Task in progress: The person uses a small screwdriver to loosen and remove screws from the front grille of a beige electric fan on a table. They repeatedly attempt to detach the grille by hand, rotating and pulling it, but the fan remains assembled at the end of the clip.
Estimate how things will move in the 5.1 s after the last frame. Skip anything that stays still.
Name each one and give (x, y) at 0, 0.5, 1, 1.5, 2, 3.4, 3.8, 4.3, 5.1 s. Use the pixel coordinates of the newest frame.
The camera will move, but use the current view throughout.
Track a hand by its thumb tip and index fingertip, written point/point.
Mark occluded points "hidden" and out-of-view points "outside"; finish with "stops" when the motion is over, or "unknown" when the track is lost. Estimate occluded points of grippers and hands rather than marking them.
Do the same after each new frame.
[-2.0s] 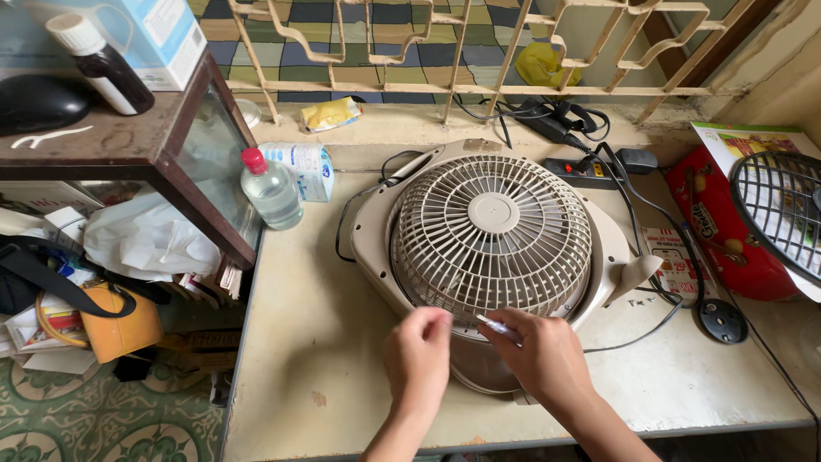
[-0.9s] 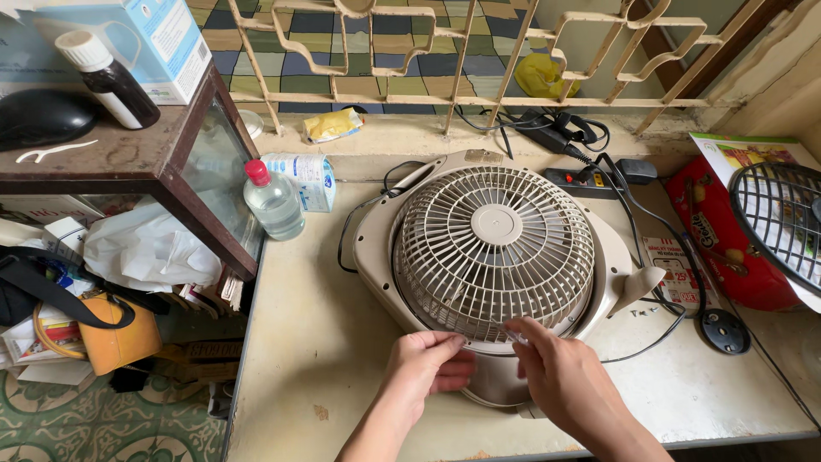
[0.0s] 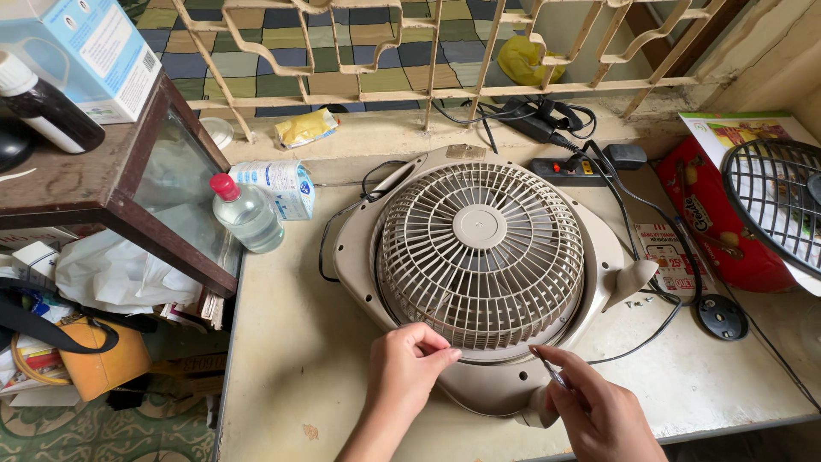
small screwdriver with clear and green handle: (554, 373) (542, 355) (548, 353) (562, 376) hidden (642, 362) (655, 362) stops
left hand: (455, 350)/(445, 351) (455, 347)/(459, 340) (454, 346)/(451, 343) (451, 346)/(444, 348) stops
right hand: (551, 383)/(541, 345) (528, 356)/(516, 321) (529, 362)/(518, 330) (528, 380)/(519, 355) (629, 371)/(633, 358) (603, 345)/(611, 347) (618, 347)/(621, 349) (593, 331)/(601, 335) (476, 358)/(479, 348)

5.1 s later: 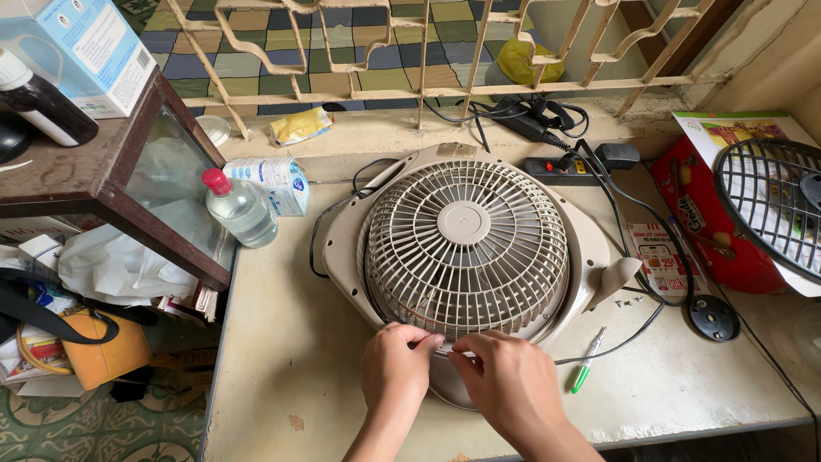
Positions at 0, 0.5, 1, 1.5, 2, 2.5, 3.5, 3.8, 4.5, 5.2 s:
right hand: (455, 355)/(459, 345) (448, 349)/(448, 344) (446, 351)/(446, 345) (456, 351)/(453, 344) (535, 339)/(541, 337) (538, 341)/(542, 340) (540, 342)/(542, 342) (539, 342)/(543, 339) (546, 340)/(549, 336) (594, 340)/(598, 336)

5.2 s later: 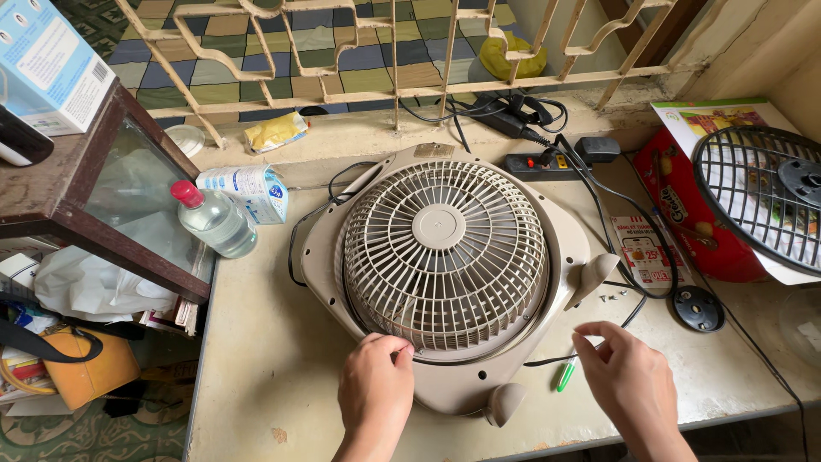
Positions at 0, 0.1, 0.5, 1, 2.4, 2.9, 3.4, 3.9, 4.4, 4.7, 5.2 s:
small screwdriver with clear and green handle: (570, 366) (570, 366) (570, 366) (576, 360) (463, 350) (431, 350) (421, 355) (418, 358) (413, 355) (414, 352) hidden
left hand: (405, 349)/(405, 352) (404, 349)/(399, 346) (383, 336)/(381, 332) (363, 336)/(331, 333) (375, 325)/(396, 340) (375, 325)/(393, 342) (375, 328)/(392, 342) (375, 328)/(392, 342) (375, 328)/(393, 342) (373, 328)/(398, 340) (375, 328)/(401, 340)
right hand: (578, 339)/(582, 335) (580, 345)/(591, 351) (626, 363)/(651, 360) (562, 357)/(609, 355) (484, 358)/(489, 344) (464, 344)/(467, 345) (449, 343)/(442, 335) (446, 349)/(449, 346) (438, 338)/(446, 342) (432, 336)/(432, 323) (438, 332)/(417, 333)

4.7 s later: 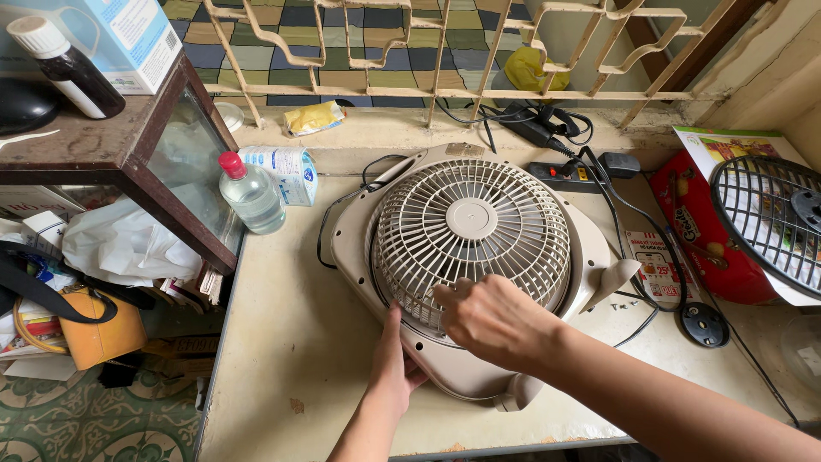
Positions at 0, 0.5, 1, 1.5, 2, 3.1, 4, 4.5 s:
right hand: (457, 312)/(457, 300) (464, 307)/(445, 306) (455, 313)/(469, 321) (451, 309)/(462, 315) (464, 313)/(436, 300) (454, 311)/(473, 314) (448, 317)/(430, 309) (440, 317)/(434, 311)

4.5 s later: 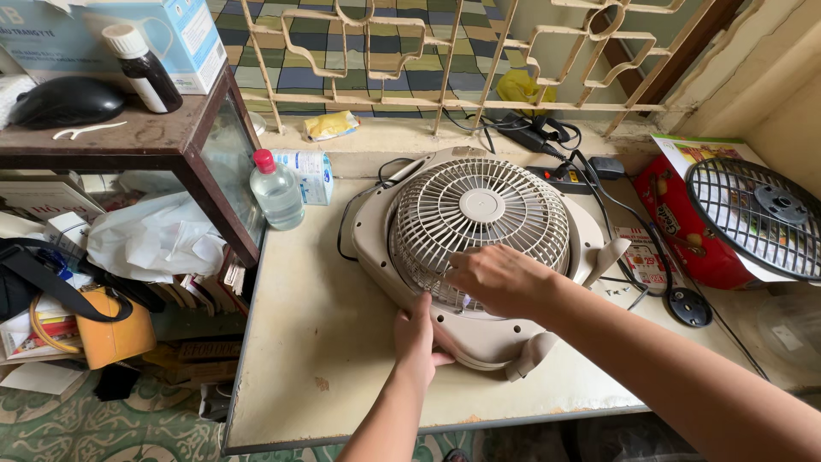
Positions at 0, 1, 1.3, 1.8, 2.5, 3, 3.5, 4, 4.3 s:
right hand: (463, 286)/(458, 282) (460, 288)/(468, 287) (466, 293)/(477, 287) (480, 305)/(466, 281) (470, 283)/(471, 284) (472, 286)/(486, 286) (470, 282)/(480, 283) (466, 285)/(457, 285) (470, 281)/(478, 284)

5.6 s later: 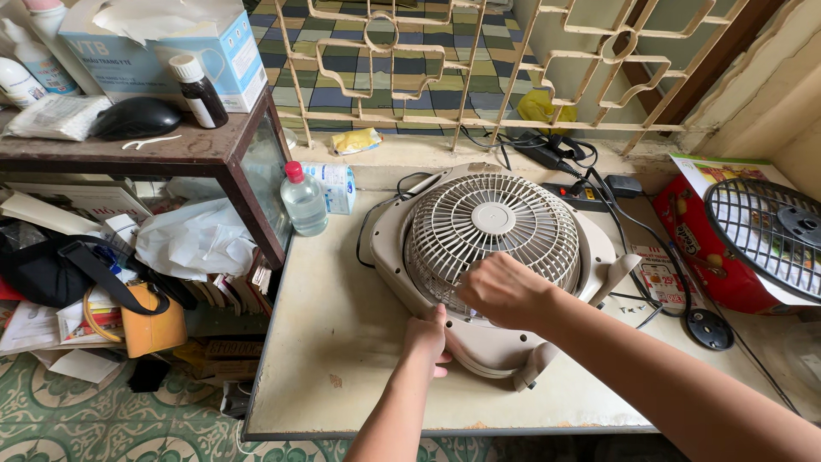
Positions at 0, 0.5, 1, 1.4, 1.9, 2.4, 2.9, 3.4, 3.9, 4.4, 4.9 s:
right hand: (482, 290)/(488, 296) (482, 291)/(492, 295) (491, 297)/(493, 300) (488, 293)/(491, 294) (497, 300)/(488, 292) (502, 309)/(504, 310) (488, 296)/(484, 296) (488, 296)/(488, 295) (495, 303)/(476, 287) (480, 299)/(480, 296) (490, 295)/(495, 298)

